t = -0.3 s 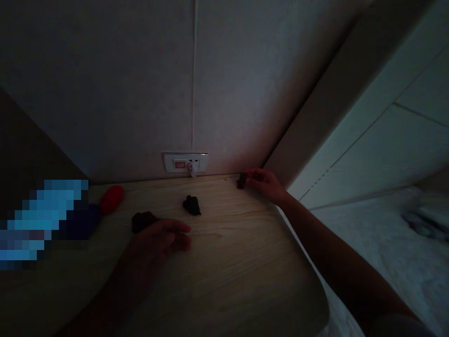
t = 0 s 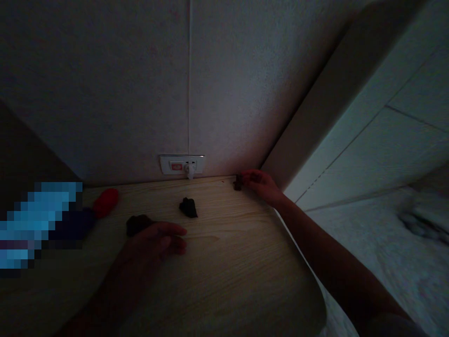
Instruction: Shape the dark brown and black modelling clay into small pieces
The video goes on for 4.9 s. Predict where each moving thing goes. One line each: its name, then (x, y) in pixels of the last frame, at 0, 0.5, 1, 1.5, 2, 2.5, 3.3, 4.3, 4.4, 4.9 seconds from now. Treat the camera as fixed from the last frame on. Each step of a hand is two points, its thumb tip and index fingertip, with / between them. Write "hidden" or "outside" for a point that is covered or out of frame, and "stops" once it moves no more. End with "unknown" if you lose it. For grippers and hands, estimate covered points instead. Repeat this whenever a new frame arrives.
small dark brown clay figure: (239, 182) (229, 177) (228, 176) (232, 174) (231, 173) stops
left hand: (175, 235)/(179, 232) (174, 235)/(179, 232) (175, 235)/(180, 233) (175, 236)/(181, 232) (175, 236)/(181, 234) (173, 236)/(180, 235) (105, 202)/(113, 217) (149, 232)/(151, 215) stops
right hand: (243, 183)/(242, 175) (239, 181)/(237, 174) (232, 182)/(232, 181) (232, 178)/(232, 180) (231, 177)/(232, 177) (239, 184)/(238, 183) (181, 192)/(180, 214) (228, 177)/(236, 169) (229, 178)/(235, 170) (229, 176)/(230, 173)

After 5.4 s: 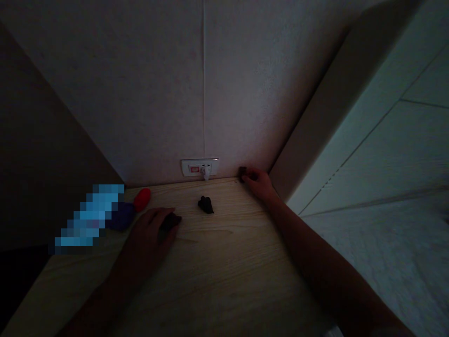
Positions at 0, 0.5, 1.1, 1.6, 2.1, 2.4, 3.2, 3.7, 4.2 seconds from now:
dark brown clay lump: (170, 222) (169, 224) (171, 224) (169, 224) (172, 225) (176, 232) (178, 225) stops
left hand: (176, 225)/(175, 211) (176, 224)/(175, 211) (175, 226)/(175, 211) (175, 225)/(175, 211) (181, 227)/(176, 216) (179, 233)/(188, 225) (185, 227)/(181, 220) (178, 231)/(179, 227) (176, 224)/(179, 220)
right hand: (243, 177)/(243, 175) (243, 177)/(243, 176) (243, 178)/(244, 176) (243, 178)/(244, 174) (223, 187)/(223, 186) (171, 233)/(173, 220) (176, 224)/(182, 226) (172, 235)/(181, 226) (182, 216)/(185, 229)

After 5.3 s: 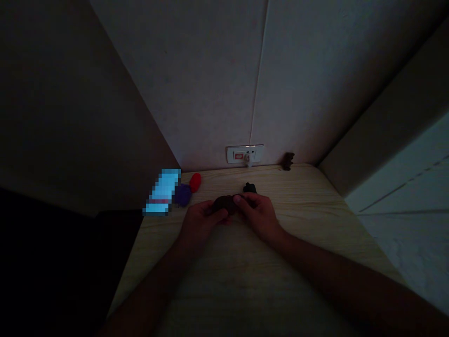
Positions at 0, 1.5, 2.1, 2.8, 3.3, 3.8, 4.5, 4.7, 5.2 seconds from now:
dark brown clay lump: (225, 204) (222, 208) (222, 209) (222, 208) (224, 211) (220, 211) (223, 218) (224, 219) (222, 215)
left hand: (229, 211)/(227, 207) (233, 215)/(227, 207) (232, 216)/(226, 208) (223, 205)/(223, 205) (232, 214)/(227, 202) (221, 203)/(223, 202) (223, 207)/(220, 207) (221, 203)/(219, 207) (227, 209)/(223, 207)
right hand: (233, 197)/(233, 205) (232, 201)/(232, 211) (234, 197)/(231, 210) (227, 213)/(226, 203) (234, 204)/(231, 216) (228, 214)/(224, 210) (227, 217)/(228, 210) (229, 211)/(226, 213) (227, 220)/(226, 208)

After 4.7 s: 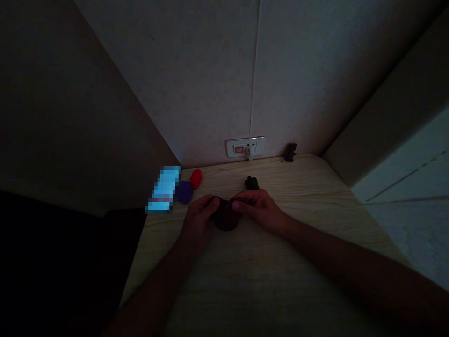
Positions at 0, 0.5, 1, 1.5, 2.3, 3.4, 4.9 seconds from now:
dark brown clay lump: (226, 214) (224, 210) (225, 203) (225, 204) (226, 200) (231, 205) (229, 204)
left hand: (222, 198)/(221, 203) (228, 204)/(225, 202) (220, 194)/(221, 193) (224, 199)/(223, 194) (228, 207)/(222, 192) (226, 202)/(226, 191) (227, 206)/(222, 199)
right hand: (231, 206)/(229, 207) (230, 215)/(228, 203) (233, 200)/(231, 189) (233, 205)/(238, 198) (231, 208)/(232, 193) (228, 217)/(222, 208) (228, 215)/(224, 198)

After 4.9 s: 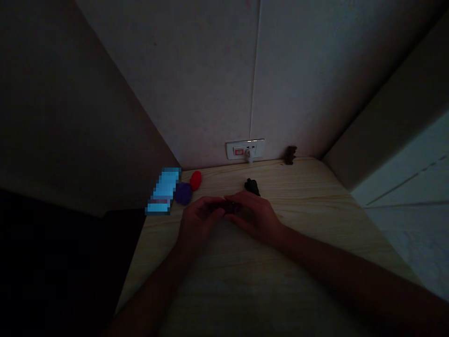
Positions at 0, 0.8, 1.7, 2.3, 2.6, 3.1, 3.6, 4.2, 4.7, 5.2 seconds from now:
dark brown clay lump: (228, 207) (229, 205) (224, 206) (225, 202) (236, 208) (237, 212) (237, 211) (239, 218) (238, 218) (242, 217)
black clay lump: (252, 186) (252, 186) hidden hidden hidden (243, 195) (242, 196) (244, 197) (241, 194) (241, 194)
left hand: (225, 209)/(221, 201) (229, 210)/(228, 201) (228, 208)/(227, 197) (231, 206)/(232, 196) (235, 211)/(236, 200) (240, 215)/(235, 209) (241, 219)/(236, 209) (237, 225)/(241, 218) (238, 220)/(237, 214) (244, 220)/(241, 213)
right hand: (226, 218)/(223, 201) (227, 214)/(225, 196) (176, 179)/(173, 178) (225, 198)/(222, 182) (234, 222)/(230, 200) (239, 221)/(236, 208) (237, 220)/(239, 210) (239, 227)/(242, 215) (239, 230)/(235, 214) (242, 227)/(244, 226)

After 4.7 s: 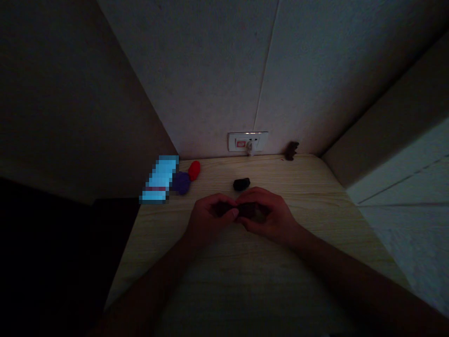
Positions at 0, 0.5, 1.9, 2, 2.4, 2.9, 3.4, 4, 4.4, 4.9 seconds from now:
dark brown clay lump: (238, 210) (242, 209) (238, 208) (238, 208) (237, 209) (238, 207) (237, 210) (237, 210) (237, 210) (217, 204)
left hand: (238, 212)/(236, 206) (244, 212)/(240, 205) (237, 213)/(237, 207) (239, 213)/(238, 204) (235, 211)/(235, 208) (239, 211)/(237, 204) (237, 213)/(237, 211) (237, 212)/(236, 212) (238, 212)/(236, 212) (230, 205)/(231, 204)
right hand: (239, 222)/(235, 206) (242, 219)/(244, 217) (239, 213)/(239, 208) (241, 213)/(242, 208) (238, 217)/(237, 196) (240, 214)/(242, 208) (238, 213)/(238, 210) (240, 216)/(237, 211) (240, 217)/(238, 215) (247, 201)/(250, 201)

